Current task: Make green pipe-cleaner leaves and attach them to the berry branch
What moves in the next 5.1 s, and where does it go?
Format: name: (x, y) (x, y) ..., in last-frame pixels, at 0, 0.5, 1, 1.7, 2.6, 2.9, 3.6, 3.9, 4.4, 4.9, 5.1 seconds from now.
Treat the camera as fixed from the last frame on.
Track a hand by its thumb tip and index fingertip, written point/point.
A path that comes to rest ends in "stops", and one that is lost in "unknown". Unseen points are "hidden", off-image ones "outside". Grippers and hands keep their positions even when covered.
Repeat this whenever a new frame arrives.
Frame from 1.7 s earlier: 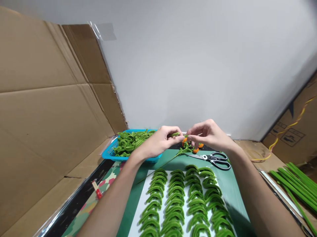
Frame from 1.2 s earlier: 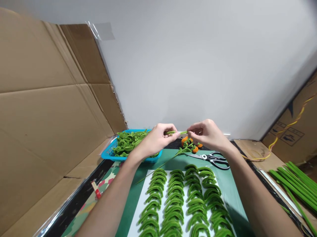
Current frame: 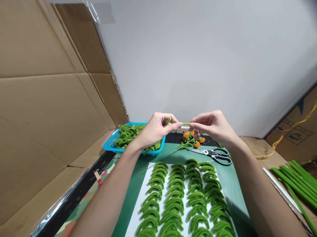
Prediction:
short green pipe-cleaner leaf piece: (186, 124) (187, 125) (192, 117) (185, 121) (182, 120) (183, 123) (183, 127) (185, 125) (186, 126) (192, 115) (187, 117)
short straight green pipe-cleaner piece: (168, 120) (167, 121) (172, 124) (173, 124) (165, 120) (164, 121) (167, 124) (151, 141) (132, 200) stops
left hand: (186, 125)/(179, 130) (183, 124)/(179, 131) (191, 126)/(187, 134) (186, 122)/(185, 129) (185, 117)/(178, 128) (186, 120)/(175, 130) (184, 127)/(174, 134) (158, 148)/(154, 148) (136, 140)/(128, 147) (185, 133)/(187, 126) (194, 129)/(189, 123)
right hand: (189, 127)/(189, 128) (192, 127)/(193, 131) (189, 120)/(189, 118) (189, 122)/(180, 124) (186, 125)/(185, 128) (187, 128)/(188, 132) (187, 129)/(186, 134) (190, 129)/(190, 133) (189, 129)/(187, 128) (190, 121)/(191, 122) (187, 119)/(189, 123)

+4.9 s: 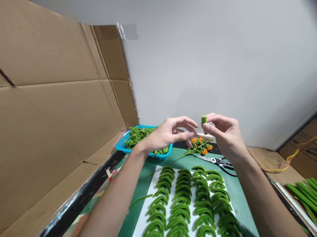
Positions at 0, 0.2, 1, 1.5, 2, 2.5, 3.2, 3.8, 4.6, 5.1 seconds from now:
short green pipe-cleaner leaf piece: (204, 121) (199, 123) (197, 122) (199, 125) (194, 119) (193, 119) (195, 124) (197, 124) (200, 126) (201, 122)
left hand: (197, 137)/(199, 131) (207, 134)/(201, 128) (202, 121)/(195, 128) (207, 130)/(199, 132) (198, 123)/(197, 123) (197, 121)/(194, 122) (199, 125)/(196, 128) (201, 120)/(195, 131) (192, 128)/(198, 132) (203, 116)/(197, 129)
right hand: (202, 127)/(203, 127) (200, 124)/(201, 128) (200, 125)/(196, 123) (200, 124)/(202, 128) (200, 122)/(199, 126) (197, 125)/(195, 125) (198, 126)/(197, 130) (202, 124)/(200, 128) (200, 122)/(203, 135) (207, 123)/(201, 126)

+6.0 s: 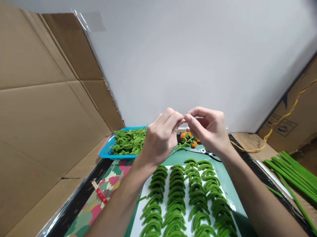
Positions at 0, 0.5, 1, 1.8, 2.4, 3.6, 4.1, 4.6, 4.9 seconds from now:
short green pipe-cleaner leaf piece: (185, 118) (186, 116) (181, 119) (183, 114) (182, 116) (181, 135) (180, 156) (179, 161) (178, 159)
long green pipe cleaner: (272, 190) (272, 190) (272, 190) (272, 190) (272, 190) (272, 190) (272, 190) (272, 190) (255, 173)
left hand: (181, 120)/(183, 126) (186, 113)/(185, 124) (187, 116)/(182, 122) (185, 118)/(181, 120) (183, 120)/(181, 123) (179, 135)/(181, 135) (178, 155)/(180, 157) (177, 161)/(179, 161) (174, 157)/(178, 158)
right hand: (183, 118)/(187, 124) (191, 116)/(188, 120) (187, 117)/(185, 121) (186, 116)/(187, 121) (186, 117)/(185, 123) (185, 134)/(189, 138) (215, 122)/(223, 130) (235, 140)/(242, 143) (233, 158)/(238, 155)

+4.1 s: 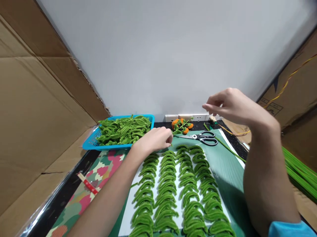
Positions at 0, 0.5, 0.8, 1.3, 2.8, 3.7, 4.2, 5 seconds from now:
long green pipe cleaner: (234, 153) (234, 153) (239, 156) hidden (226, 62) (188, 99) (172, 93) (187, 88)
left hand: (167, 143)/(169, 145) (167, 150)/(168, 149) (164, 146)/(168, 147) (170, 147)/(171, 150) (183, 120)/(186, 122) (170, 114)/(168, 122) (174, 113)/(177, 121) (186, 123)/(184, 133)
right hand: (204, 108)/(212, 116) (223, 126)/(230, 128) (220, 143)/(225, 141) unknown

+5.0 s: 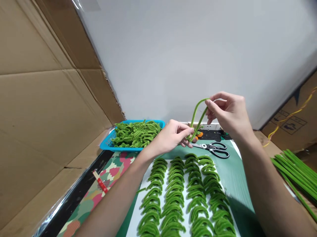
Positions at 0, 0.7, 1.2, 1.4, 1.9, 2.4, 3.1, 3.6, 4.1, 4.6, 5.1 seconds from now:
long green pipe cleaner: (205, 99) (201, 88) (186, 80) (184, 80) (205, 82) (224, 86) (213, 92) (162, 83) (153, 86) (158, 86) (158, 87)
left hand: (198, 130)/(196, 141) (198, 126)/(194, 135) (190, 115)/(187, 126) (190, 115)/(186, 124) (200, 126)/(193, 135) (204, 134)/(200, 146) (207, 137)/(209, 149) (191, 115)/(194, 118) (184, 111)/(186, 115) (184, 112)/(186, 116) (187, 114)/(189, 117)
right hand: (203, 100)/(207, 106) (203, 99)/(198, 105) (200, 121)/(201, 125) (220, 129)/(216, 126) (208, 95)/(197, 94) (229, 85)/(218, 97) (212, 94)/(204, 104) (203, 96)/(192, 112) (180, 116)/(183, 129) (210, 134)/(204, 126) (192, 126)/(186, 127)

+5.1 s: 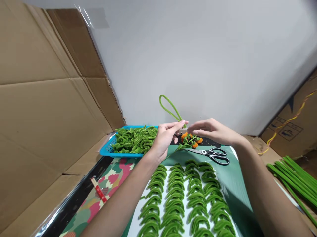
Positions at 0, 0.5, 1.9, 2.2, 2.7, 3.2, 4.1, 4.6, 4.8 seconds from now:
long green pipe cleaner: (161, 95) (158, 90) (208, 100) (216, 99) (215, 107) (200, 95) (202, 103) (205, 106) (205, 106)
left hand: (187, 121)/(189, 124) (184, 118)/(187, 122) (205, 138)/(203, 145) (209, 144)/(205, 152) (209, 141)/(206, 151) (205, 133)/(202, 143) (199, 136)/(194, 146) stops
right hand: (193, 132)/(187, 133) (183, 130)/(185, 137) (203, 110)/(197, 115) (217, 99)/(207, 106) (216, 98)/(209, 105) (218, 95)/(205, 109) (211, 113)/(217, 125) (209, 124)/(210, 129) (204, 112)/(204, 123)

